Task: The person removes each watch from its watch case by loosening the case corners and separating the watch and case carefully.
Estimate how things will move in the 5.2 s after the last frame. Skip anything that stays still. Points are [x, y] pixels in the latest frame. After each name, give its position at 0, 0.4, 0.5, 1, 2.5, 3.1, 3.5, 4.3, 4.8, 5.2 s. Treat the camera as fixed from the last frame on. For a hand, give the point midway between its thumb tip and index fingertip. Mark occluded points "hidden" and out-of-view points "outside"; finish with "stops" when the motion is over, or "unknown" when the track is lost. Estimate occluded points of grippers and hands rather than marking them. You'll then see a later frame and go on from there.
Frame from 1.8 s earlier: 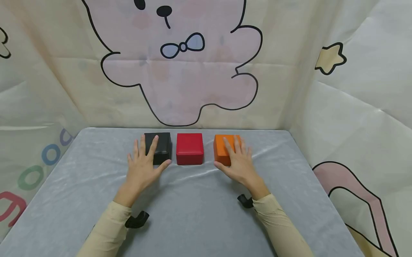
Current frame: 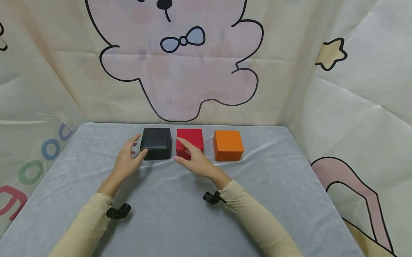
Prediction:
left hand: [145, 141] [145, 142] [146, 142] [145, 142] [151, 141] [151, 141] [150, 140] [150, 138] [151, 132] [150, 130]
right hand: [177, 149] [169, 152] [165, 152] [165, 146] [169, 153] stops

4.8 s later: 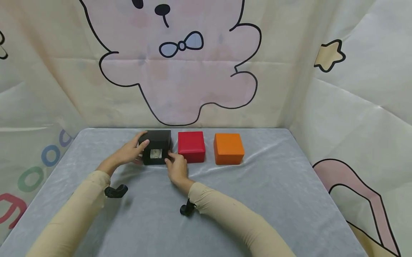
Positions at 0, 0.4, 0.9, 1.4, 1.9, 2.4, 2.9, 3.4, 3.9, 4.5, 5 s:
left hand: [150, 136] [150, 135] [150, 136] [151, 131] [148, 123] [146, 125] [147, 124] [145, 125] [143, 131] [145, 139] [148, 143]

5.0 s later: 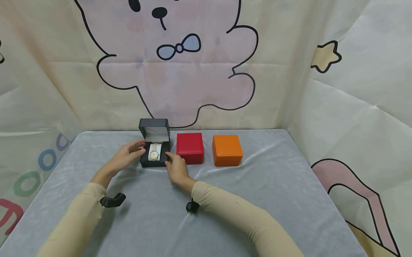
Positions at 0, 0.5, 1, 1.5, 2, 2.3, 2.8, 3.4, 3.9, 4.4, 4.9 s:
left hand: [147, 145] [152, 147] [153, 149] [154, 150] [154, 150] [155, 151] [155, 150] [154, 150] [154, 149] [152, 145] [149, 145]

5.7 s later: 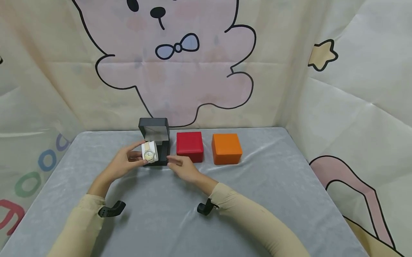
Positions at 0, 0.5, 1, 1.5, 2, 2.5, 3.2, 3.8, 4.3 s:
wristwatch with cream strap: [149, 155] [156, 157] [167, 160] [177, 163] [182, 166] [189, 168] [192, 169] [190, 172] [191, 175]
white watch cushion: [150, 152] [157, 154] [168, 159] [177, 160] [182, 162] [189, 164] [191, 166] [188, 168] [189, 170]
left hand: [148, 151] [155, 154] [166, 159] [176, 160] [181, 162] [187, 164] [190, 166] [188, 167] [189, 171]
right hand: [169, 161] [176, 160] [183, 157] [187, 159] [187, 160] [187, 164] [186, 168] [186, 169] [189, 175]

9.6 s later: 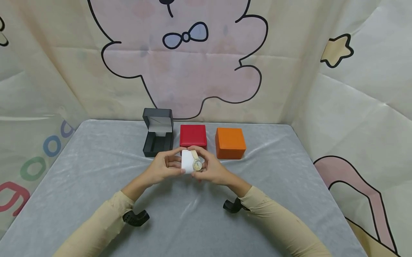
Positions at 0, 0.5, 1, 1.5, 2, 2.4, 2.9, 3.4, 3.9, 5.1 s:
wristwatch with cream strap: [197, 164] [196, 162] [196, 162] [198, 161] [199, 160] [200, 163] [202, 165] [205, 165] [211, 158] [215, 163]
white watch cushion: [188, 161] [186, 159] [186, 160] [187, 158] [188, 160] [188, 159] [187, 162] [187, 163] [180, 154] [165, 146]
left hand: [187, 161] [186, 158] [186, 158] [187, 158] [187, 158] [188, 158] [187, 159] [185, 159] [178, 154] [163, 145]
right hand: [191, 163] [190, 159] [190, 160] [192, 159] [194, 158] [197, 155] [199, 158] [202, 158] [210, 152] [215, 157]

